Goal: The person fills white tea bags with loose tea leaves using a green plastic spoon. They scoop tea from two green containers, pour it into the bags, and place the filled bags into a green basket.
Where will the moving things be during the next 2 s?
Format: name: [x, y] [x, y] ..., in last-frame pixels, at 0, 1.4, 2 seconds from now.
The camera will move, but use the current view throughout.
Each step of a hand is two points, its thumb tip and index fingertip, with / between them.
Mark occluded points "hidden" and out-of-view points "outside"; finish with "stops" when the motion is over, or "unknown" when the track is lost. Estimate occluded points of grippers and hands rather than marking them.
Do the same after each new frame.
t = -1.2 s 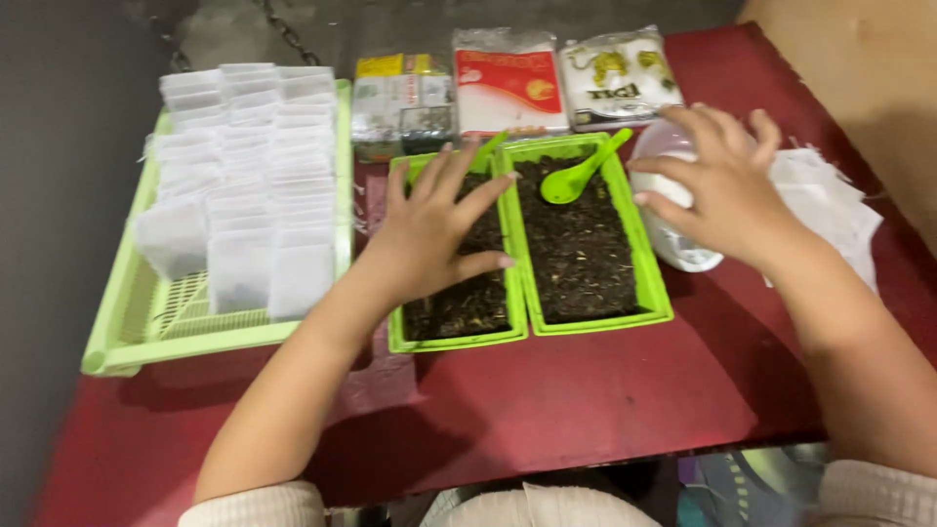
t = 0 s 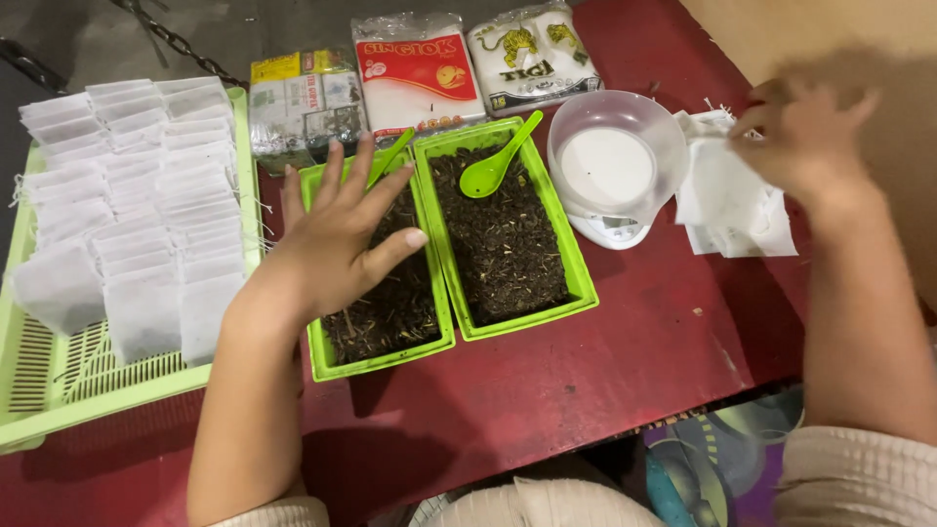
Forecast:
left hand: [419, 235]/[410, 167] [377, 210]/[401, 196] [385, 211]/[397, 207]
right hand: [728, 139]/[730, 142] [435, 202]/[440, 200] [423, 201]/[428, 202]

